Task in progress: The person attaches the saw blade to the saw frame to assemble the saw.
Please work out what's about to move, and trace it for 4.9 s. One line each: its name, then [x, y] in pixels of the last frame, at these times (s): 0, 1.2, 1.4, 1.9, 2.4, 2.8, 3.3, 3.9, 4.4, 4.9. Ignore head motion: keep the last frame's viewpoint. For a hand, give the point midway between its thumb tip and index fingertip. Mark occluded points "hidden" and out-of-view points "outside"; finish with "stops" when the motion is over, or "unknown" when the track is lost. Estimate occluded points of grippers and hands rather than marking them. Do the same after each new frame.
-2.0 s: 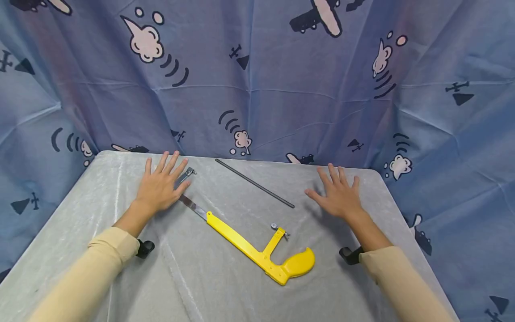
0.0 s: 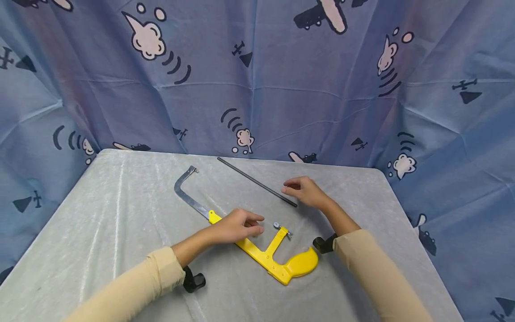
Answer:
left hand: [273, 224] [283, 241] [283, 242] stops
right hand: [292, 187] [286, 194] [286, 194] [286, 194] [287, 195] [286, 195] [285, 196] [283, 195] [281, 195] [278, 198]

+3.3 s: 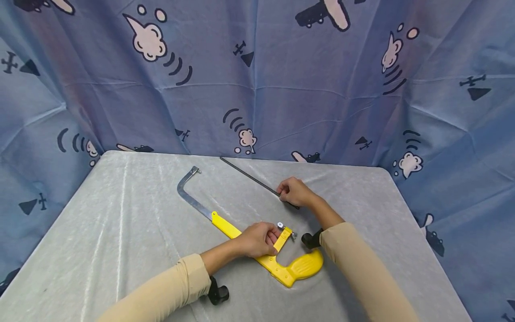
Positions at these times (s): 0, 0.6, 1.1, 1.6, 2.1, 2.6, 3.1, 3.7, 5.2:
thin metal saw blade: [258, 182] [259, 185] [257, 185] [251, 187] [246, 188] [241, 191] [240, 191] [240, 192] [239, 197]
right hand: [288, 196] [286, 196] [284, 196] [281, 199] [276, 200] [271, 202] [270, 204] [271, 204] [270, 210]

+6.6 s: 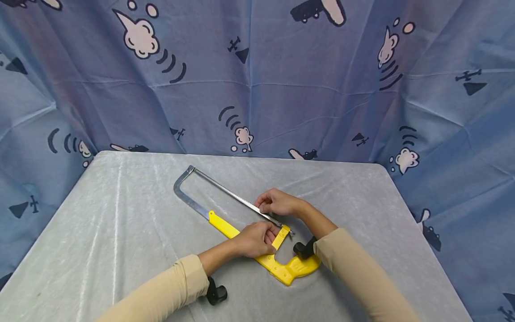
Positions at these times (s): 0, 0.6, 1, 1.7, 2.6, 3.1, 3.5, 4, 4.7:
right hand: [266, 209] [267, 210] [268, 209] [301, 221] [305, 232] [304, 241] [302, 241] [301, 239] [299, 236]

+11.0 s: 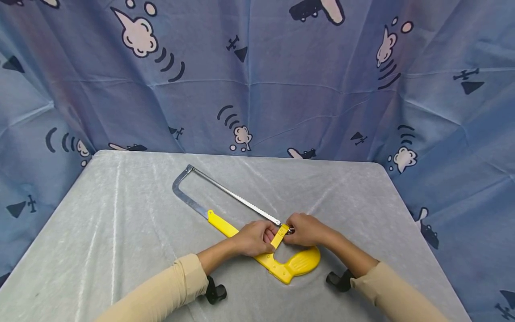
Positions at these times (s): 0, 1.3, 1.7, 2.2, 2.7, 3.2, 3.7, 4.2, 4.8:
right hand: [297, 239] [299, 236] [298, 234] [301, 228] [301, 228] [301, 228] [300, 228] [302, 229] [297, 235]

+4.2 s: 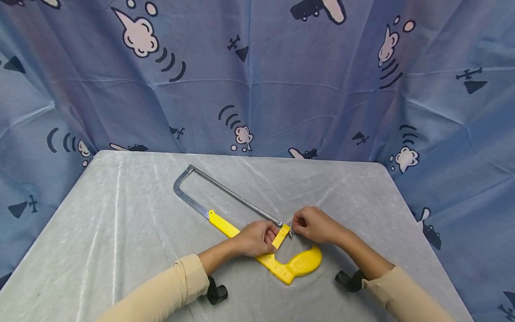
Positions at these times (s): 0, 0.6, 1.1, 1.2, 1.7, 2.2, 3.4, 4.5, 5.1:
right hand: [303, 230] [298, 235] [298, 235] [299, 234] [301, 233] [302, 232] [304, 229] [300, 240] [300, 237]

